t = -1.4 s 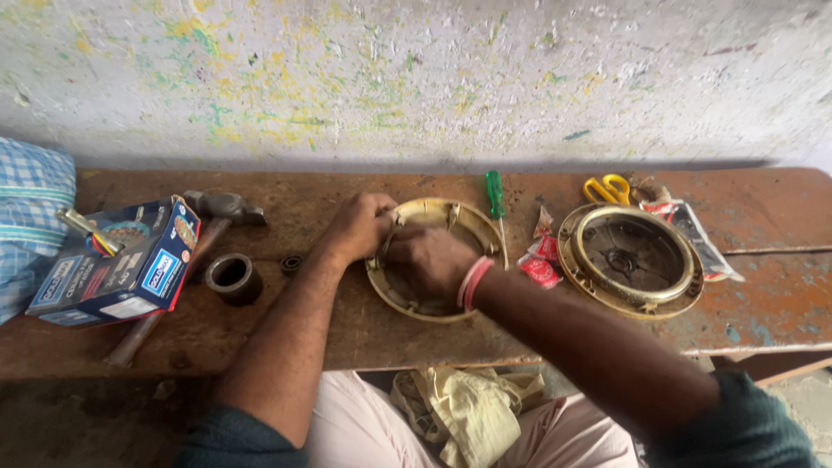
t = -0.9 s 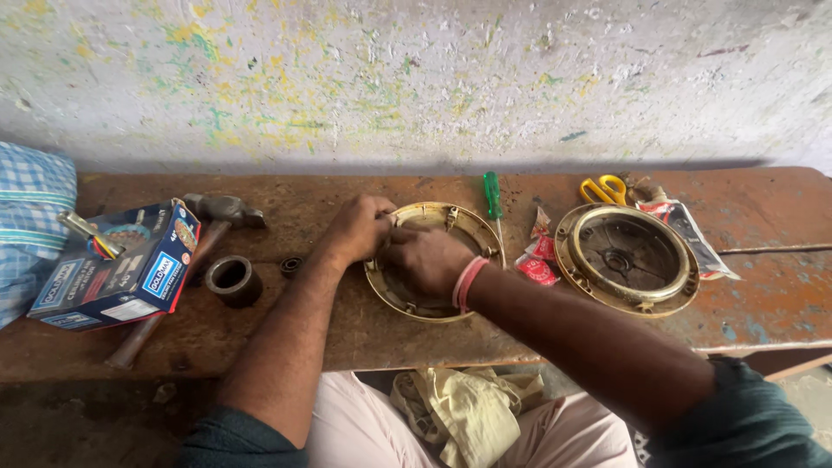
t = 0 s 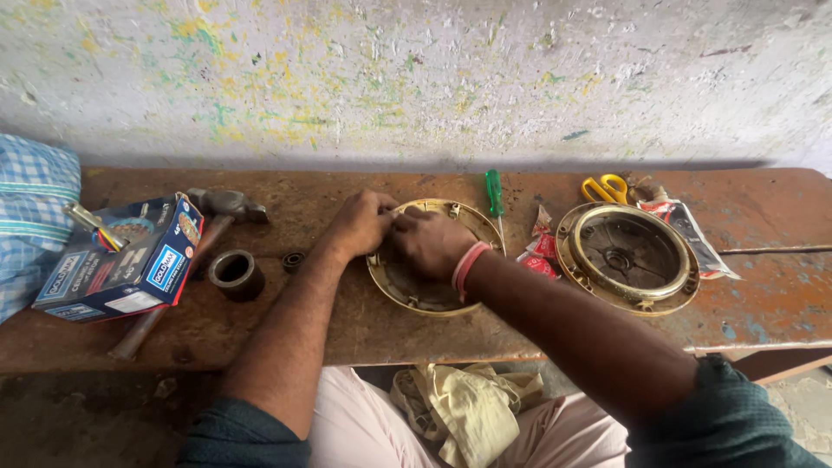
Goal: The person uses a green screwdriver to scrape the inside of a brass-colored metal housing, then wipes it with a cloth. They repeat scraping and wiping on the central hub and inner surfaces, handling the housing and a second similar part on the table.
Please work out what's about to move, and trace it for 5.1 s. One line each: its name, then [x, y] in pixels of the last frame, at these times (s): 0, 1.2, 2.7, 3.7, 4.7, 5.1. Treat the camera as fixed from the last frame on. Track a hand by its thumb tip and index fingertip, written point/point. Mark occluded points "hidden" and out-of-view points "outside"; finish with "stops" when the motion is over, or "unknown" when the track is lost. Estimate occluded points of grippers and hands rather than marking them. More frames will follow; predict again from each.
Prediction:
right hand: [401, 271]/[398, 256] [391, 261]/[392, 254] [394, 259]/[390, 252] [391, 260]/[389, 254] stops

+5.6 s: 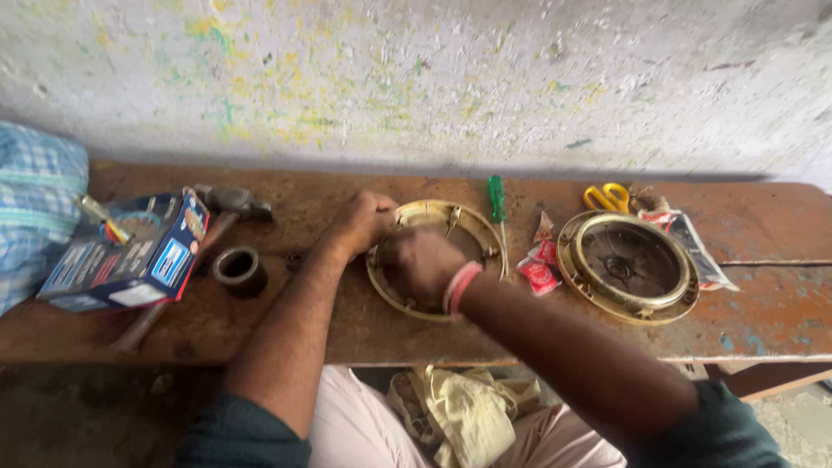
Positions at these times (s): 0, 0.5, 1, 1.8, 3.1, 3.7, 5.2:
shallow brass-colored ribbed housing cover: [435, 260] [437, 257] [437, 256] [425, 255] [382, 218] [423, 199] [428, 193]
small green sandpaper piece: hidden hidden [463, 196] [471, 199] hidden hidden [473, 214]
left hand: [397, 214]/[400, 212] [398, 213]/[400, 210] [393, 210]/[389, 205] [423, 243]/[380, 185] [351, 193]/[337, 153] [379, 192]/[361, 191] [388, 199]/[370, 181]
right hand: [390, 263]/[378, 254] [405, 250]/[394, 242] [471, 202]/[467, 193] [478, 211]/[475, 202] [447, 246]/[434, 235] [475, 250]/[466, 239] [467, 229]/[462, 224]

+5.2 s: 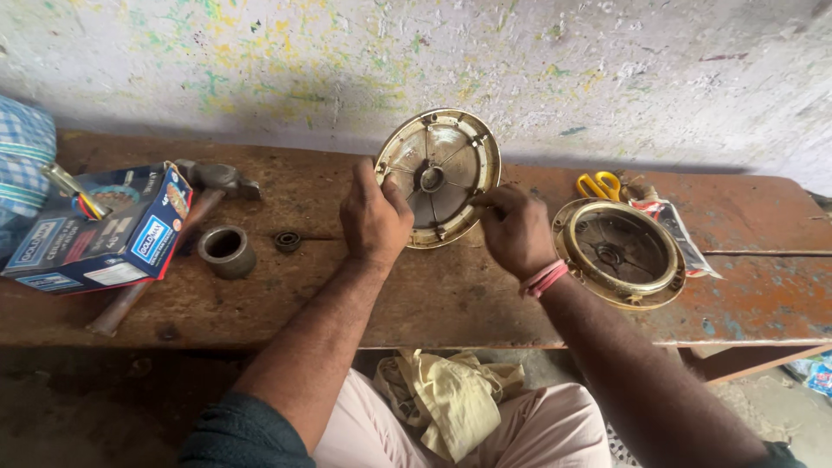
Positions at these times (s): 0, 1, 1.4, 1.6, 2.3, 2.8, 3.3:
small green sandpaper piece: [478, 202] hidden hidden hidden hidden [459, 204] [451, 225]
right hand: [472, 216]/[466, 212] [448, 246]/[443, 232] [448, 249]/[430, 231] [449, 248]/[433, 231] [468, 218]/[460, 214] [469, 222]/[473, 217] [464, 223]/[456, 212]

